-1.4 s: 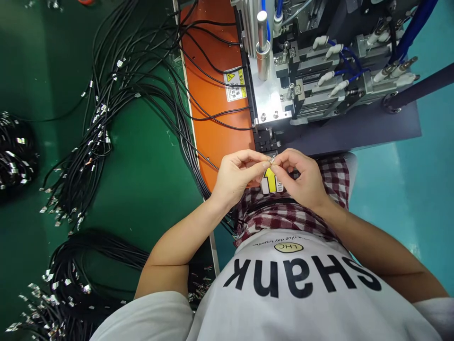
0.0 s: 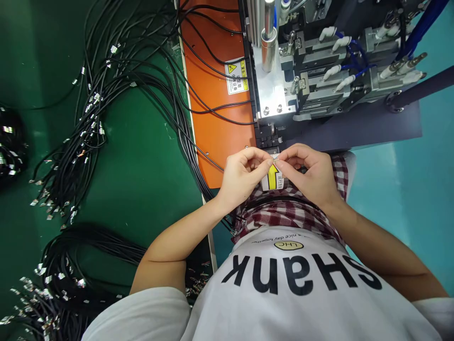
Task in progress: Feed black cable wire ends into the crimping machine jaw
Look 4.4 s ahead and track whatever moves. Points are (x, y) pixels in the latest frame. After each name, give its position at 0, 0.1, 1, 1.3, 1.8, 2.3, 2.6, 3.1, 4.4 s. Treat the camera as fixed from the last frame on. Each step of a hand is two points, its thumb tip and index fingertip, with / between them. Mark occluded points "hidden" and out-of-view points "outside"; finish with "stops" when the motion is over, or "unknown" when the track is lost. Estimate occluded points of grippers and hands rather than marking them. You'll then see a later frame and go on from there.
black cable with exposed wire ends: (211, 161) (211, 161) (212, 162) (213, 162) (214, 162) (213, 162) (214, 161) (214, 162) (219, 155)
right hand: (277, 163)/(278, 164) (277, 163)/(278, 165) (279, 164)/(275, 160) (277, 162)/(276, 162) (277, 160)/(280, 165) (277, 162)/(277, 163) (276, 162)/(277, 164) (276, 161)/(277, 164) (283, 155)/(286, 160)

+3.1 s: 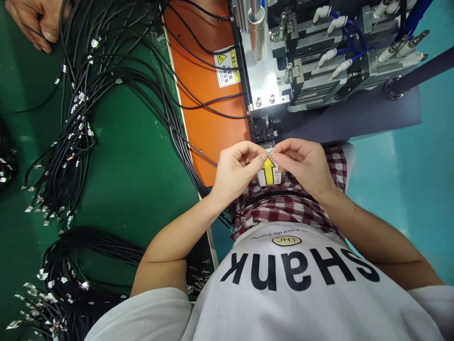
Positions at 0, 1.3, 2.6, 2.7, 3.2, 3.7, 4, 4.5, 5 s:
black cable with exposed wire ends: (206, 159) (211, 152) (215, 124) stops
left hand: (273, 156)/(266, 159) (270, 156)/(269, 153) (263, 133)/(269, 129) (262, 133)/(269, 129) (260, 136)/(268, 131) (258, 136)/(269, 130) stops
right hand: (270, 156)/(272, 158) (278, 149)/(281, 153) (278, 124)/(281, 130) stops

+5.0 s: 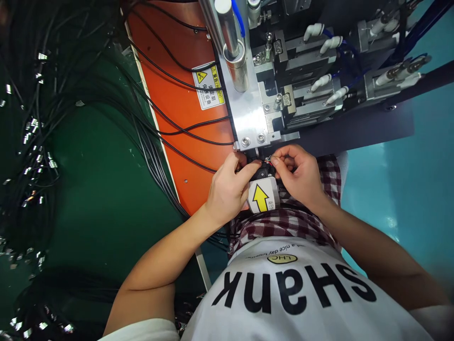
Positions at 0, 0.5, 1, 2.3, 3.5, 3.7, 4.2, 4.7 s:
right hand: (272, 159)/(274, 163) (271, 160)/(274, 163) (272, 159)/(274, 163) (272, 160)/(275, 163) (276, 160)/(275, 163) (270, 159)/(272, 164) (283, 164)/(277, 160) (281, 168)/(275, 158)

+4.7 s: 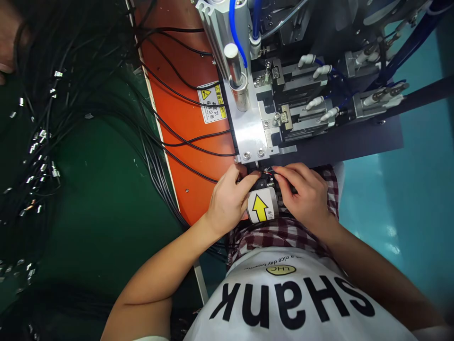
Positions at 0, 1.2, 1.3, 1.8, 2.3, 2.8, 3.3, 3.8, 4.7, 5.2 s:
black cable with exposed wire ends: (202, 176) (187, 186) (187, 188) (183, 187) (185, 194) (186, 193) (184, 193) (185, 195) (192, 198) (192, 199)
left hand: (252, 186)/(260, 176) (270, 201)/(265, 194) (271, 202)/(265, 195) (263, 197)/(259, 193) (265, 200)/(261, 196) (258, 196)/(255, 194) (262, 199)/(260, 198) (261, 197)/(257, 200) (267, 205)/(263, 206) (270, 206)/(262, 205)
right hand: (280, 179)/(274, 170) (273, 200)/(273, 204) (272, 200)/(272, 205) (268, 201)/(269, 205) (267, 202)/(267, 207) (268, 202)/(268, 207) (268, 203)/(268, 209) (266, 205)/(266, 211) (269, 202)/(270, 205) (269, 206)/(271, 205)

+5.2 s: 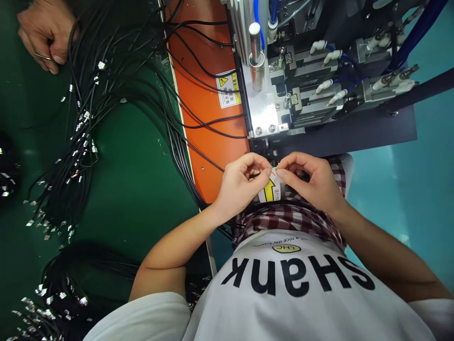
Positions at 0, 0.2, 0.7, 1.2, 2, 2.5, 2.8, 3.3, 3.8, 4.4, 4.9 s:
black cable with exposed wire ends: (211, 161) (212, 162) (212, 163) (214, 165) (213, 164) (213, 154) (216, 149) stops
left hand: (277, 171)/(270, 172) (278, 169)/(269, 172) (278, 168)/(269, 173) (276, 173)/(272, 175) (276, 173)/(271, 173) (268, 166)/(270, 165) (263, 157)/(270, 153) (260, 158)/(271, 152) (261, 158)/(273, 153) stops
right hand: (276, 173)/(278, 173) (274, 176)/(276, 178) (277, 172)/(276, 171) (278, 171)/(279, 174) (278, 172)/(278, 173) (284, 161)/(286, 165) (280, 150)/(282, 154) stops

